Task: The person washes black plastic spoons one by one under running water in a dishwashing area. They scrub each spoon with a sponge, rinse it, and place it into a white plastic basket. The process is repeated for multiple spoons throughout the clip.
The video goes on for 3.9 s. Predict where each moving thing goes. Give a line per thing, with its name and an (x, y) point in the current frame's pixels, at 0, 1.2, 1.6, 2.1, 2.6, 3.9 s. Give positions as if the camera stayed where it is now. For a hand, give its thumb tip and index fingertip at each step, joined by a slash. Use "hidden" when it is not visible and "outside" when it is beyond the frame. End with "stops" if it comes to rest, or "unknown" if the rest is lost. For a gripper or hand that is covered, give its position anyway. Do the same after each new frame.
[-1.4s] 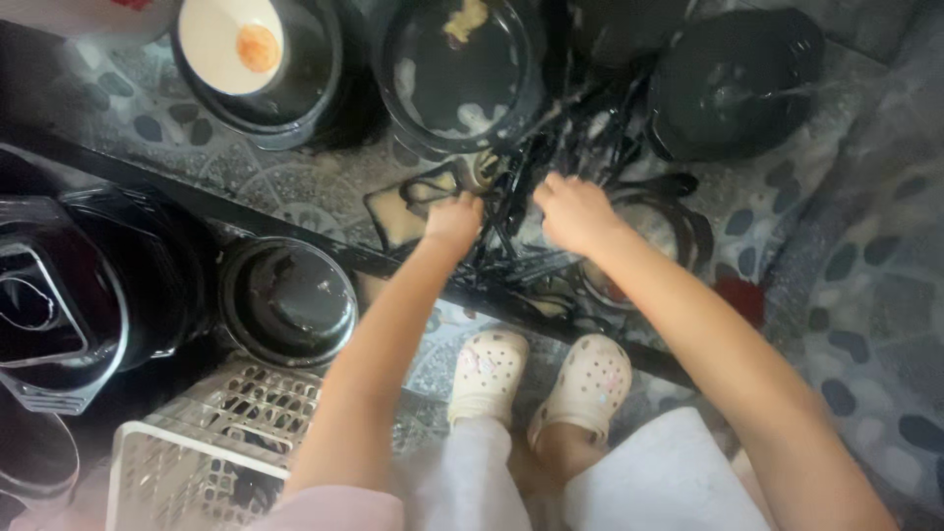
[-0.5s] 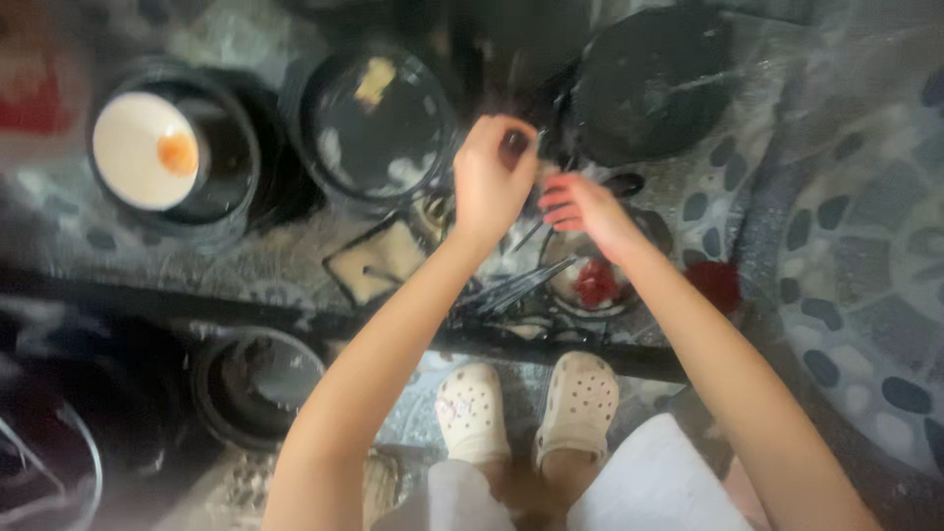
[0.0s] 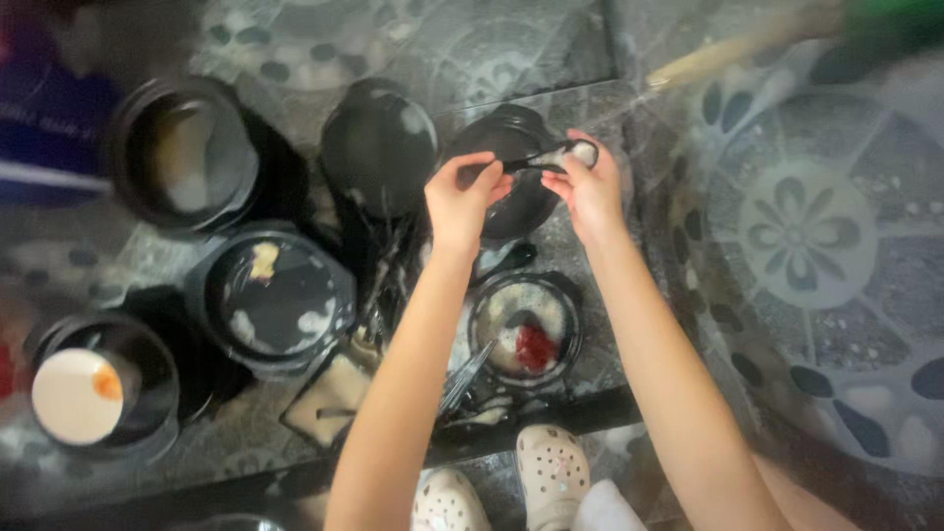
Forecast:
black plastic spoon: (537, 161) (541, 148) (562, 139) (578, 138) (578, 142) (675, 131)
left hand: (495, 164)/(491, 156) (503, 166)/(514, 152) (481, 169)/(501, 164) (504, 188)/(517, 186) (514, 205)/(510, 189) (578, 174)/(567, 136)
right hand: (563, 149)/(567, 123) (580, 132)/(570, 133) (615, 116)/(606, 99) (629, 96)/(627, 105) (643, 114)/(615, 87) (754, 138)/(743, 114)

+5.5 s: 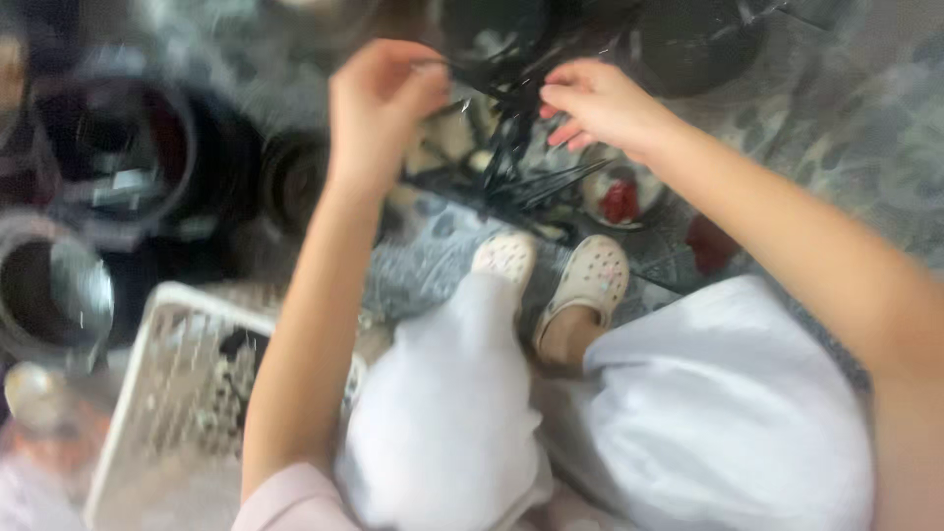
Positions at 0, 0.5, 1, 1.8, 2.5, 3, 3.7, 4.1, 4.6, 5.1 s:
black plastic spoon: (499, 84) (256, 359) hidden hidden hidden hidden hidden hidden hidden hidden
black plastic spoon: (657, 131) (657, 131) (657, 131) (657, 131) (657, 131) (659, 142) (745, 60) (767, 2) (837, 20) (821, 35)
left hand: (438, 76)/(433, 60) (215, 389)/(205, 376) (266, 333)/(245, 325) (552, 140)/(552, 121) (554, 164)/(557, 167) (565, 164)/(569, 163) (672, 75)/(656, 26) outside (747, 25)/outside (734, 23)/(732, 29)
right hand: (549, 93)/(549, 82) (299, 345)/(278, 327) (331, 296)/(312, 274) (630, 157)/(640, 146) (665, 140)/(667, 142) (673, 146)/(679, 143) (776, 102)/(781, 93) (815, 41)/(809, 42) (901, 58)/(892, 61) (880, 69)/(888, 51)

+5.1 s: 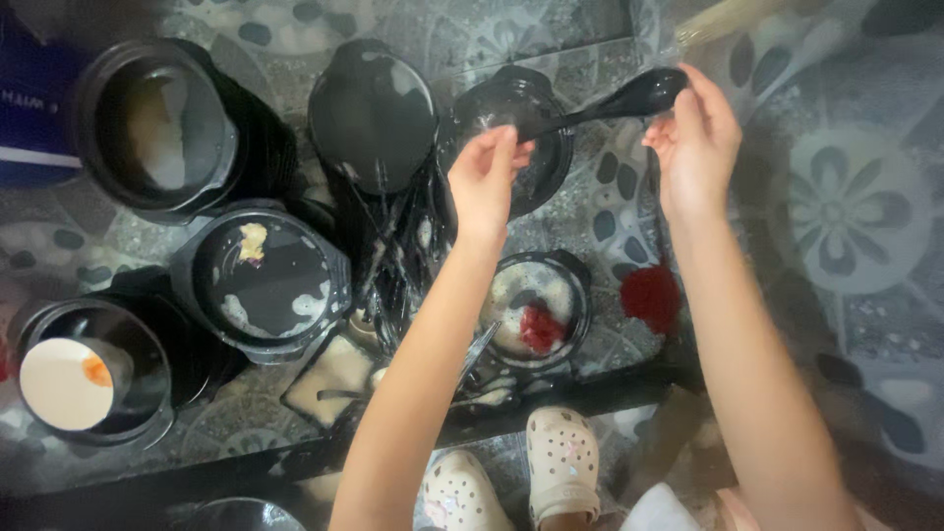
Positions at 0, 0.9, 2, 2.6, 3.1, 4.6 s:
black plastic spoon: (602, 109) (569, 105) (574, 104) (487, 189) (383, 277) hidden
left hand: (512, 133)/(516, 128) (510, 148)/(506, 130) (504, 148)/(479, 124) (472, 195)/(468, 181) (346, 328)/(330, 315) outside
right hand: (685, 92)/(682, 65) (657, 61)/(647, 37) (653, 91)/(649, 57) (537, 154)/(515, 174) (403, 222)/(414, 253) (287, 525)/(271, 491)

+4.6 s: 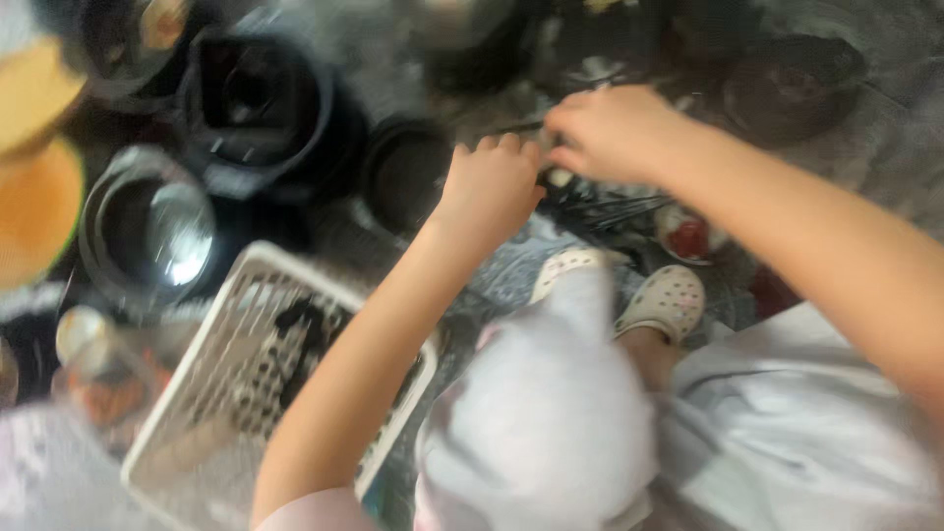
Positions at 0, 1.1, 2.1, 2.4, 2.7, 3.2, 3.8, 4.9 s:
black plastic spoon: hidden hidden (830, 121) (861, 113) (905, 112) (935, 106) (926, 96) (918, 107)
left hand: (536, 197)/(525, 161) (650, 162)/(642, 152) (781, 98)/(781, 101) (793, 95)/(783, 97) (824, 95)/(824, 93) (878, 131)/(861, 150) (876, 122)/(853, 150) (862, 121)/(859, 149)
right hand: (560, 162)/(563, 137) (702, 122)/(699, 100) (871, 125)/(862, 134) (933, 108)/(924, 118) outside (924, 118)/outside (909, 102)/(904, 103) outside/(914, 116)

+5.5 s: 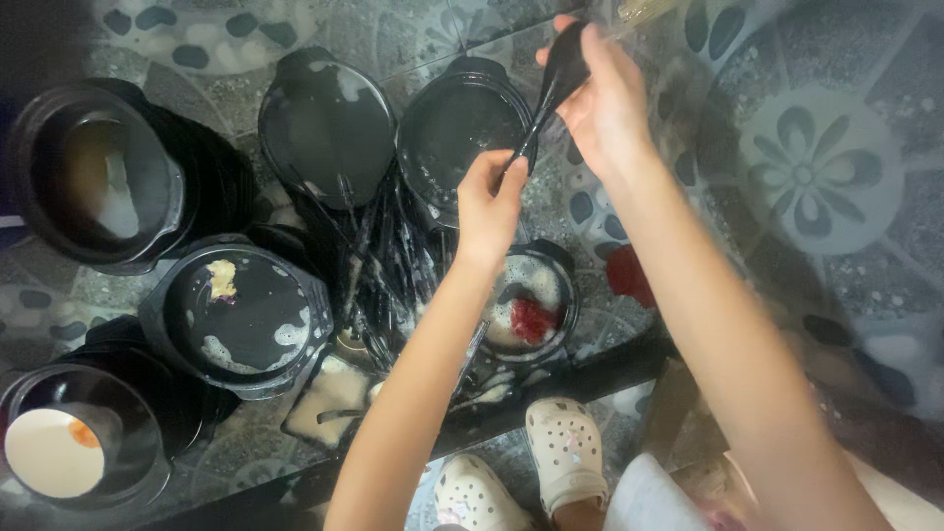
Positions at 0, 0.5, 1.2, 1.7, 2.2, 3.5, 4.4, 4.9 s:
black plastic spoon: (547, 102) (567, 110) (557, 90) (429, 200) (320, 365) hidden hidden hidden
left hand: (522, 164)/(522, 162) (551, 152)/(553, 140) (502, 179)/(512, 189) (371, 254)/(390, 268) (280, 425)/(331, 416) outside (416, 318)/(397, 305) (412, 303)/(410, 314)
right hand: (593, 33)/(567, 27) (586, 19)/(546, 57) (617, 1)/outside (460, 135)/(443, 141) (329, 322)/(387, 298) outside (434, 274)/(438, 253) (414, 273)/(433, 268)

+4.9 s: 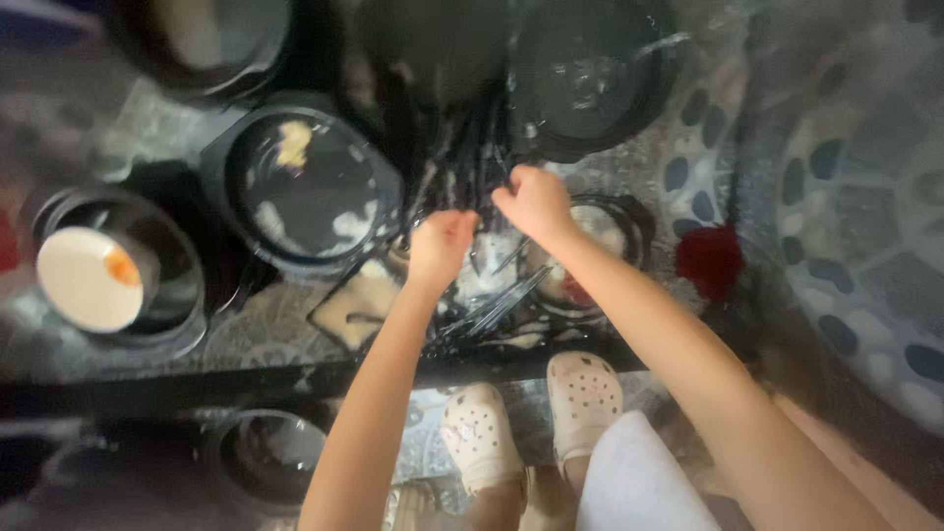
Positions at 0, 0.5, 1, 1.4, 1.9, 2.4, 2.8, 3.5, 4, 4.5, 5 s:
black plastic spoon: hidden (621, 88) (688, 77) (716, 98) (729, 44) (770, 45) (783, 27) outside (715, 45) (702, 35) outside
left hand: (478, 214)/(470, 228) (629, 105)/(622, 124) (689, 3)/outside outside outside outside outside outside (671, 15)/outside outside (590, 6)/outside
right hand: (490, 183)/(510, 184) (624, 158)/(648, 167) (696, 157)/(723, 171) (706, 160)/(731, 174) (766, 90)/(759, 90) (790, 111)/(776, 102) (821, 100)/(789, 87) (761, 91)/(766, 68) (786, 94)/(778, 132) (759, 87)/(708, 119) (739, 1)/outside

